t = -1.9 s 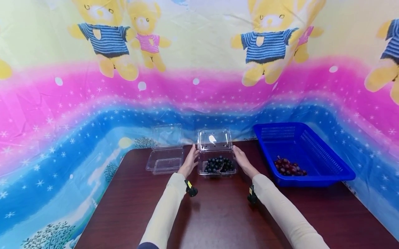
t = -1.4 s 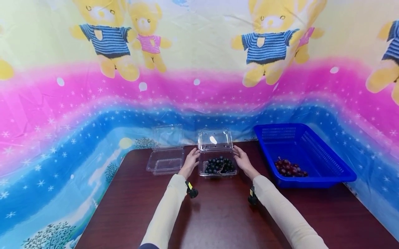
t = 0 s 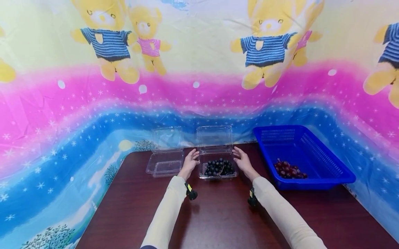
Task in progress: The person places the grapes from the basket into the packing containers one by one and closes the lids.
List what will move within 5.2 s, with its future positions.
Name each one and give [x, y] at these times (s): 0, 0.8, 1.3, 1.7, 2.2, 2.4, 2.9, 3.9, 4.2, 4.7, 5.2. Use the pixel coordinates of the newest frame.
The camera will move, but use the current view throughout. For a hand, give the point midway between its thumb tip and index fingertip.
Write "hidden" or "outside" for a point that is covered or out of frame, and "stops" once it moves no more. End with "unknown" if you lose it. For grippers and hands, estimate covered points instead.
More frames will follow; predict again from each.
left hand: [199, 156] [200, 155] [200, 156] [200, 156] [201, 156] [201, 156] [201, 154] [201, 149] [201, 149] [200, 149] [199, 145]
right hand: [237, 153] [237, 153] [236, 153] [236, 153] [236, 154] [236, 153] [236, 152] [236, 148] [237, 146] [237, 144] [238, 142]

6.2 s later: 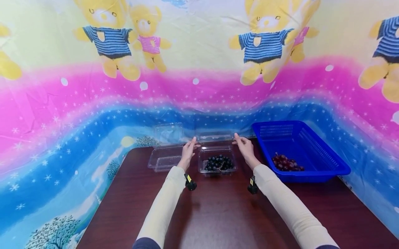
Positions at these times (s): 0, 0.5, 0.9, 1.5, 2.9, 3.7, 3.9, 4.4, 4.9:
left hand: [198, 140] [199, 141] [198, 142] [199, 145] [200, 147] [200, 149] stops
right hand: [237, 137] [237, 138] [238, 138] [238, 142] [237, 144] [237, 146] [237, 147] [238, 149] [238, 150]

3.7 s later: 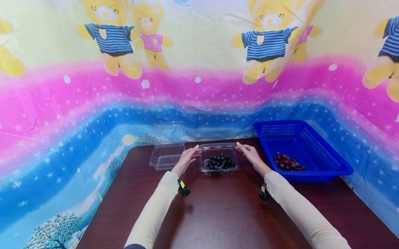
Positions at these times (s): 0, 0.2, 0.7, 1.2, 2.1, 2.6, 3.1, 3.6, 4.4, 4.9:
left hand: [202, 148] [202, 149] [202, 150] [202, 151] [202, 154] [202, 155] [202, 157] [202, 158] stops
right hand: [239, 146] [239, 146] [239, 148] [240, 149] [240, 152] [240, 153] [241, 155] [240, 157] stops

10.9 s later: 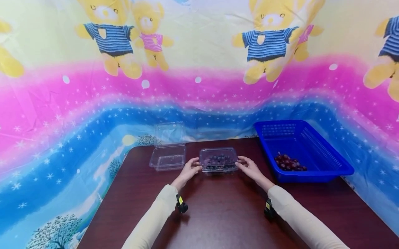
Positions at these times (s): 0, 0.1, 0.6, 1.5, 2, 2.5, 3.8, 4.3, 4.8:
clear plastic clamshell container with dark grapes: [219, 160] [218, 161] [219, 161] [218, 160] [218, 159] [217, 157] [216, 154] [215, 152] [215, 151]
left hand: [202, 163] [202, 162] [204, 159] [210, 164] [211, 163] [210, 161] [209, 156] [209, 154] [208, 152]
right hand: [239, 160] [239, 160] [236, 158] [231, 165] [231, 164] unknown

